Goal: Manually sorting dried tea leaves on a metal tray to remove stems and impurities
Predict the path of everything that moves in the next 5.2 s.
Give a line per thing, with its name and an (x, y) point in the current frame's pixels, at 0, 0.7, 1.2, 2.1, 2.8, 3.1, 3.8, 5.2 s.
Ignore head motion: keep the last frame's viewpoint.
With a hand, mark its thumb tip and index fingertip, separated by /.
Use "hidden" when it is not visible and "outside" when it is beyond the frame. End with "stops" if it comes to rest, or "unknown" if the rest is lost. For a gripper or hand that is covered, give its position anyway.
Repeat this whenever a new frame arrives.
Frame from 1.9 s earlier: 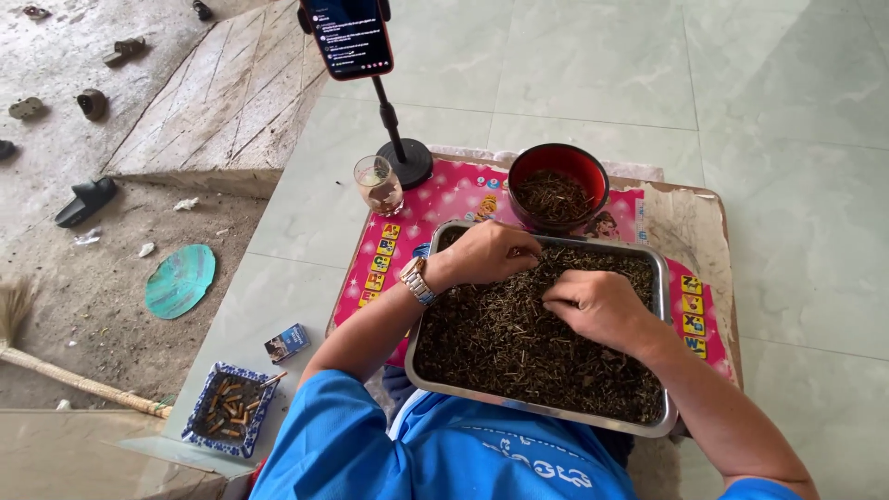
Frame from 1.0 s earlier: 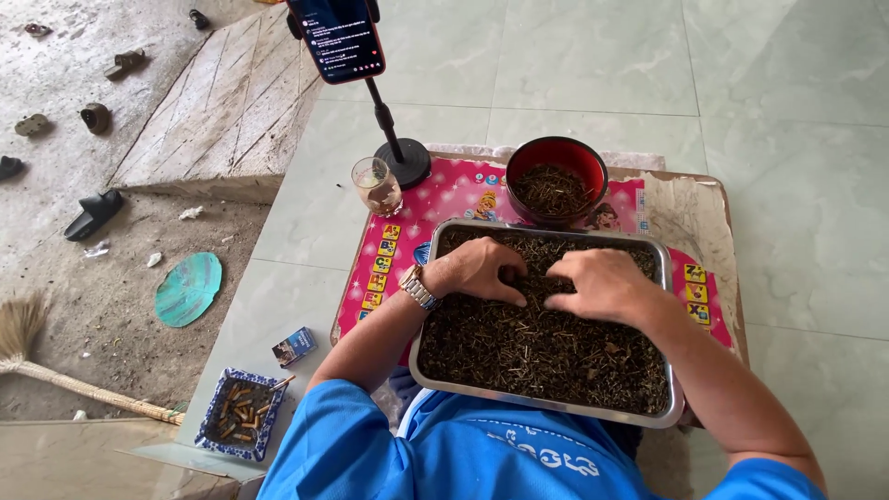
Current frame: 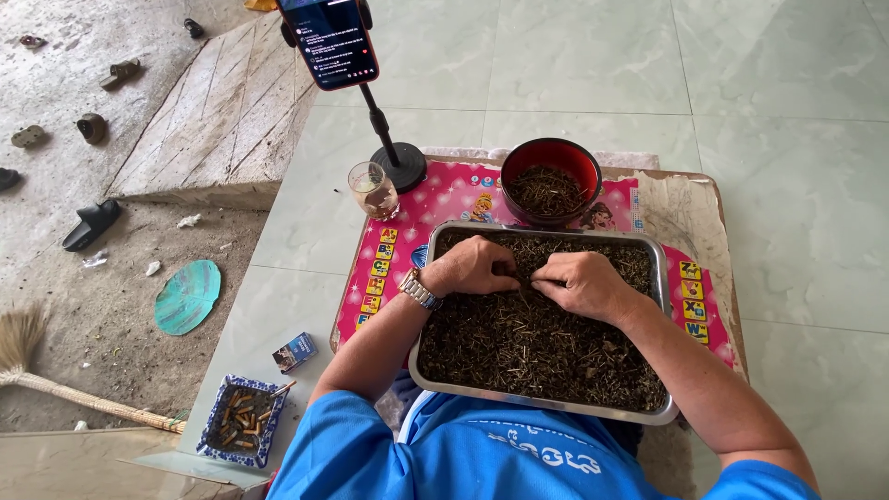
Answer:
left hand: (516, 284)/(513, 273) (514, 281)/(517, 271) (512, 270)/(512, 262) (512, 278)/(507, 272) (520, 276)/(511, 270) (537, 237)/(533, 234) (510, 268)/(511, 259) (534, 180)/(536, 196)
right hand: (534, 283)/(532, 282) (542, 185)/(546, 153) (528, 293)/(528, 274) (535, 276)/(535, 274) (538, 279)/(538, 277) (539, 280)/(539, 279) (552, 215)/(549, 215) (537, 292)/(538, 290)

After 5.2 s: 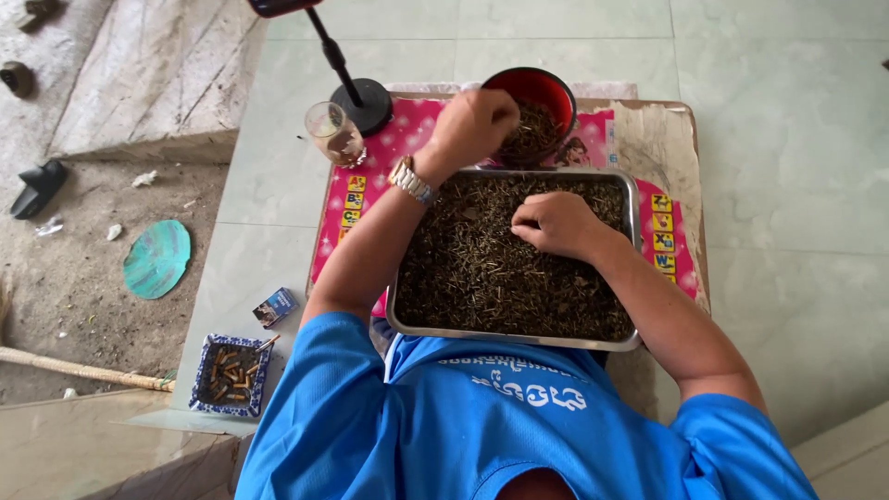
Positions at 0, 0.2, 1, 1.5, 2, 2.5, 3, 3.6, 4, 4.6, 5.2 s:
left hand: (509, 111)/(512, 129) (513, 105)/(520, 111) (491, 210)/(491, 198) (491, 209)/(489, 199) (490, 206)/(489, 198) (505, 141)/(508, 134) (490, 167)/(489, 163) (476, 210)/(477, 206) (498, 173)/(497, 162) (498, 173)/(500, 161) (503, 208)/(486, 201)
right hand: (515, 231)/(516, 228) (516, 227)/(514, 225) (514, 170)/(514, 148) (514, 206)/(518, 195) (506, 214)/(508, 201) (503, 217)/(505, 212) (514, 201)/(520, 204) (532, 168)/(530, 162) (516, 203)/(521, 194) (538, 125)/(538, 119) (542, 211)/(559, 194)

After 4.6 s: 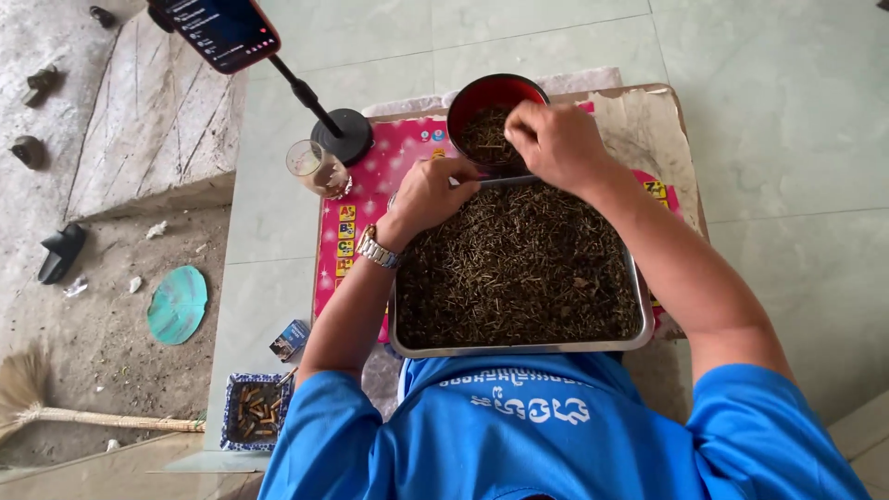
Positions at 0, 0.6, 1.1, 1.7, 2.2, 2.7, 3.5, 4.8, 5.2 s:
handful of dried tea leaves: hidden hidden (498, 236) (500, 256) (503, 213) hidden hidden hidden hidden
left hand: (479, 189)/(479, 177) (488, 224)/(472, 218) (496, 251)/(498, 219) (478, 285)/(498, 216) (498, 222)/(501, 213) (496, 215)/(496, 209) (506, 145)/(504, 126) (492, 200)/(490, 197) (496, 119)/(497, 107)
right hand: (511, 138)/(510, 131) (528, 220)/(544, 200) (503, 230)/(495, 215) (521, 286)/(488, 209) (502, 230)/(506, 211) (502, 218)/(498, 213) (504, 223)/(502, 219) (501, 229)/(503, 227) (495, 253)/(495, 233)

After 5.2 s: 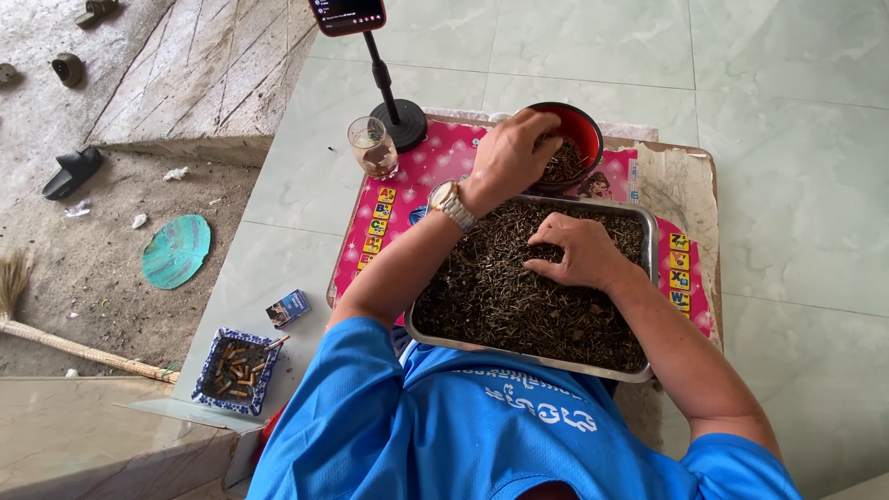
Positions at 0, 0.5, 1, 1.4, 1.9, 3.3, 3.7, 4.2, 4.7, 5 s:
left hand: (558, 139)/(561, 129) (523, 249)/(526, 236) (530, 225)/(528, 220) (542, 211)/(539, 208) (532, 154)/(534, 144) (391, 147)/(510, 114) (552, 315)/(623, 239) (611, 309)/(624, 223) (483, 227)/(486, 247) (520, 235)/(521, 228)
right hand: (526, 263)/(529, 245) (528, 261)/(530, 243) (533, 244)/(535, 240) (533, 243)/(536, 240) (531, 242)/(531, 240) (551, 223)/(555, 178) (430, 288)/(382, 218) (526, 264)/(522, 198) (541, 261)/(545, 236) (534, 250)/(544, 233)

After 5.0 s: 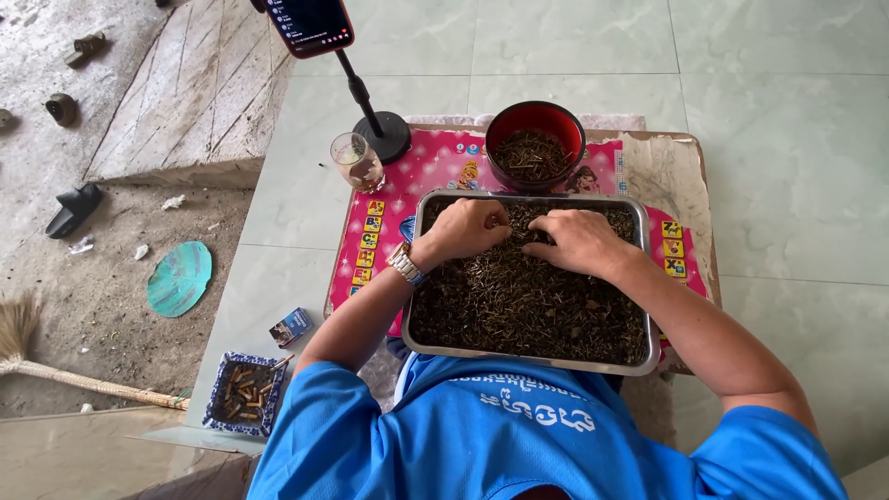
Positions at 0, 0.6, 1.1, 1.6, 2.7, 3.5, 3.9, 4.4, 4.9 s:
left hand: (507, 230)/(508, 224) (512, 245)/(508, 234) (507, 236)/(504, 228) (507, 231)/(501, 223) (524, 166)/(523, 162) (512, 241)/(509, 235) (509, 241)/(508, 240) (495, 231)/(497, 236) (518, 238)/(510, 234)
right hand: (523, 245)/(533, 226) (535, 246)/(535, 247) (530, 196)/(530, 203) (515, 218)/(512, 201) (524, 243)/(528, 241) (530, 230)/(525, 217) (529, 249)/(527, 248) (555, 118)/(554, 123) (513, 230)/(517, 218)

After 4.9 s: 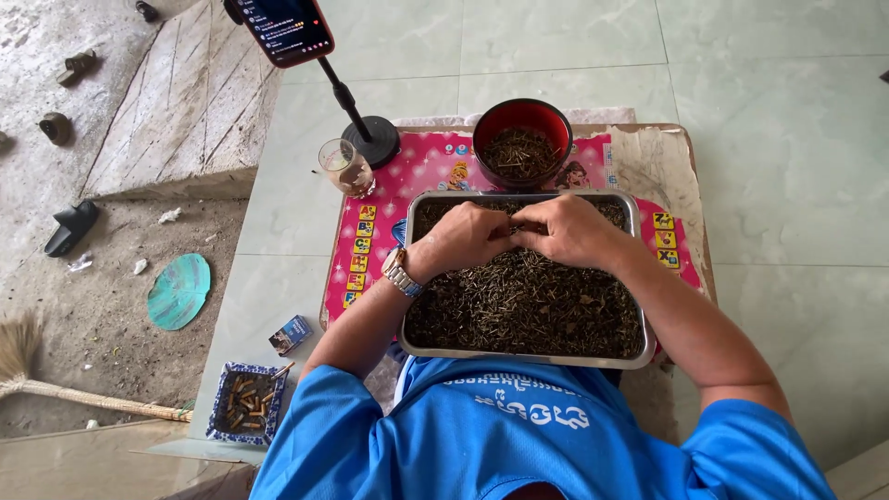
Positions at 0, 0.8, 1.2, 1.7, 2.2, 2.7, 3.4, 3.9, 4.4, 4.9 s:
left hand: (509, 242)/(501, 238) (512, 241)/(517, 224) (512, 252)/(516, 244) (530, 152)/(533, 123) (509, 255)/(504, 246) (508, 248)/(502, 246) (514, 230)/(508, 233) (506, 134)/(510, 121) (504, 256)/(503, 243) (501, 240)/(498, 235)
right hand: (503, 234)/(507, 221) (514, 234)/(521, 246) (515, 249)/(517, 257) (522, 240)/(526, 229) (529, 245)/(531, 244) (480, 305)/(471, 285) outside/(569, 491) (529, 240)/(527, 226) (525, 253)/(523, 242) (510, 258)/(514, 248)

